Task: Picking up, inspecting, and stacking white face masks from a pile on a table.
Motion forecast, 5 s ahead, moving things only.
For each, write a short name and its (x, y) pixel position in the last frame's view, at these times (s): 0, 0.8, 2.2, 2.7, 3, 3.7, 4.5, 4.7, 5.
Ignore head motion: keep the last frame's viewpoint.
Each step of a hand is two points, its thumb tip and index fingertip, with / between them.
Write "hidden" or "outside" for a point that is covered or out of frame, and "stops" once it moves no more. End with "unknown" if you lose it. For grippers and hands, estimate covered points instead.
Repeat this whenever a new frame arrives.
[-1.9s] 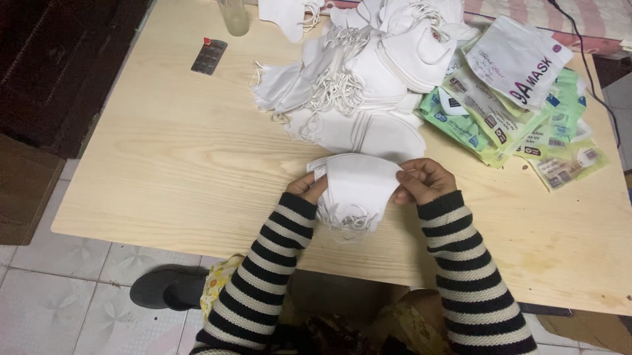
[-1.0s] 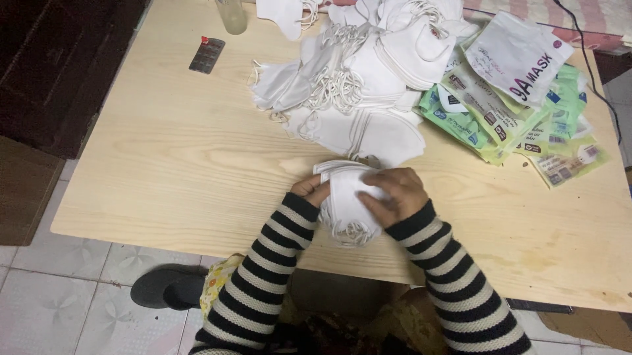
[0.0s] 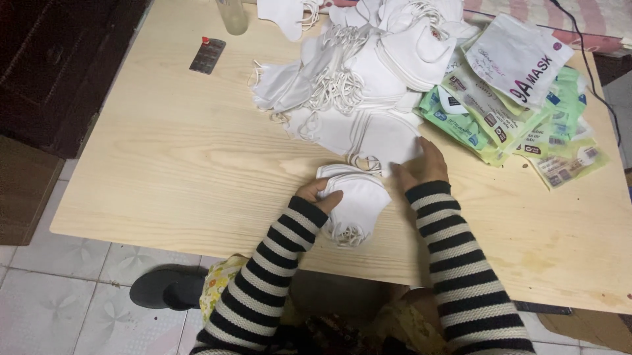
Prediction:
stack of white face masks: (354, 203) (344, 195) (345, 193) (347, 194) (348, 192) (348, 199) (348, 192) stops
white face mask: (390, 140) (420, 145) hidden hidden hidden hidden hidden hidden hidden
white face mask: hidden hidden (391, 133) (391, 134) (396, 139) (358, 179) hidden hidden hidden
left hand: (341, 191)/(339, 179) (324, 178)/(313, 152) (325, 169)/(327, 167) (326, 170)/(317, 155) (327, 166)/(328, 160) stops
right hand: (395, 168)/(420, 140) (453, 146)/(456, 142) (397, 152)/(428, 126) (407, 146)/(419, 130) (432, 132)/(433, 129) (385, 162)/(387, 159) (409, 153)/(423, 138) (407, 151)/(419, 139) (401, 152)/(413, 146)

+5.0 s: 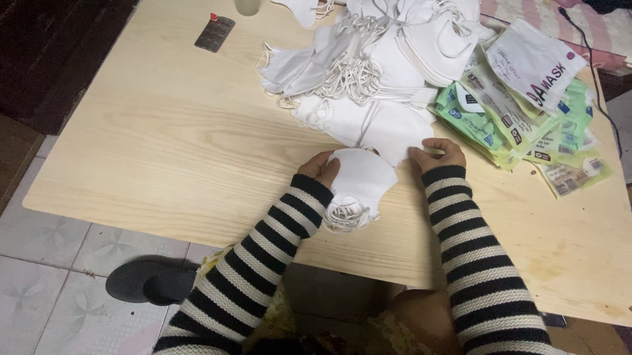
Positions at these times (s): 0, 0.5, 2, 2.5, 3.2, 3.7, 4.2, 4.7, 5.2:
white face mask: (400, 131) (400, 131) (400, 131) (400, 131) (400, 131) (399, 129) (417, 129) (366, 178) hidden
left hand: (336, 156)/(338, 150) (336, 158)/(340, 153) (339, 160)/(336, 152) (334, 159)/(333, 151) (338, 169)/(334, 136) (338, 172)/(348, 163) (343, 160)/(350, 163) (348, 162)/(345, 172) (347, 158)/(340, 148)
right hand: (411, 150)/(424, 145) (408, 149)/(420, 146) (413, 263)/(426, 222) (441, 196)/(434, 153) (447, 124)/(440, 110) (410, 146)/(431, 119) (448, 122)/(454, 122) (387, 163)/(392, 159) (406, 146)/(434, 121)

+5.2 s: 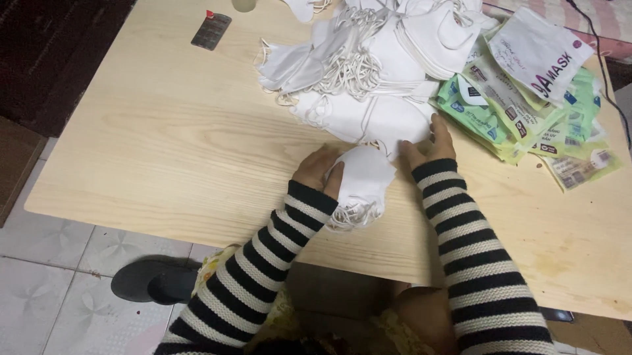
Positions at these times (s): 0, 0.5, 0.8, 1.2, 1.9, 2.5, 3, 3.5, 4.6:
stack of white face masks: (360, 184) (358, 184) (358, 185) (359, 195) (358, 193) (362, 191) (355, 187) (344, 193) (408, 125)
white face mask: (398, 123) (398, 127) (430, 128) (377, 170) (372, 166) (366, 170) (306, 134) (301, 132) (349, 175)
left hand: (343, 159)/(336, 148) (335, 155)/(339, 149) (332, 156)/(342, 154) (329, 151)/(332, 148) (330, 156)/(332, 152) (329, 158)/(335, 149) (276, 133)/(283, 125) (264, 129)/(276, 131) (324, 155)/(331, 156)
right hand: (406, 144)/(435, 117) (423, 128)/(432, 125) (474, 122)/(485, 116) (409, 152)/(414, 142) (406, 146)/(408, 138) (396, 154)/(399, 147) (373, 165)/(384, 148) (346, 196)/(359, 157) (407, 145)/(416, 131)

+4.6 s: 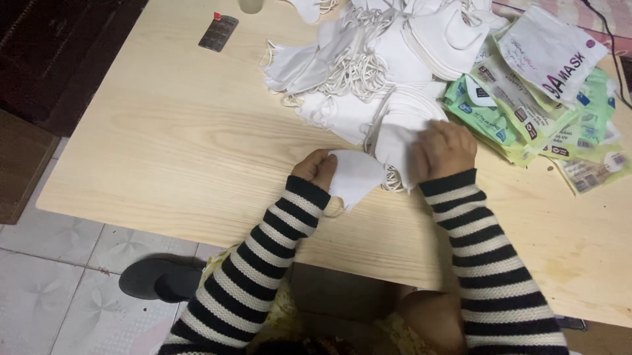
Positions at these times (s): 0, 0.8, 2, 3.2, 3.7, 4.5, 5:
white face mask: (403, 151) (373, 186) hidden hidden hidden hidden hidden
white face mask: hidden hidden (404, 142) (365, 182) hidden hidden hidden
white face mask: hidden hidden hidden (416, 138) (416, 138) (407, 150) (401, 164)
left hand: (329, 157)/(335, 158) (335, 155)/(345, 152) stops
right hand: (413, 147)/(421, 133) (383, 164)/(385, 159) (414, 155)/(432, 120) (381, 162)/(385, 156) (385, 154)/(388, 150) (425, 149)/(434, 132) (422, 143)/(429, 136)

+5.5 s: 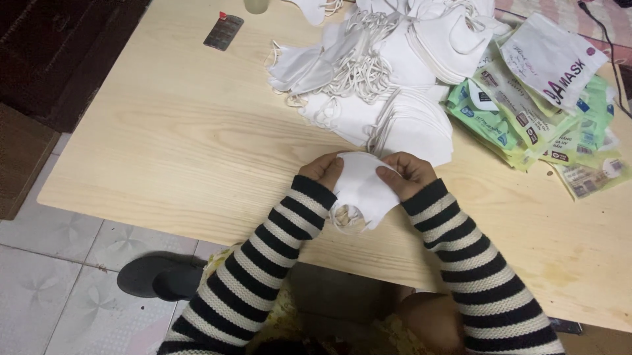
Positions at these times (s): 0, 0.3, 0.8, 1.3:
white face mask: (418, 141) (418, 141) (410, 146) (403, 156)
right hand: (377, 169)/(380, 166) (372, 170)/(374, 167) (420, 156)/(438, 131) (423, 157)/(436, 145)

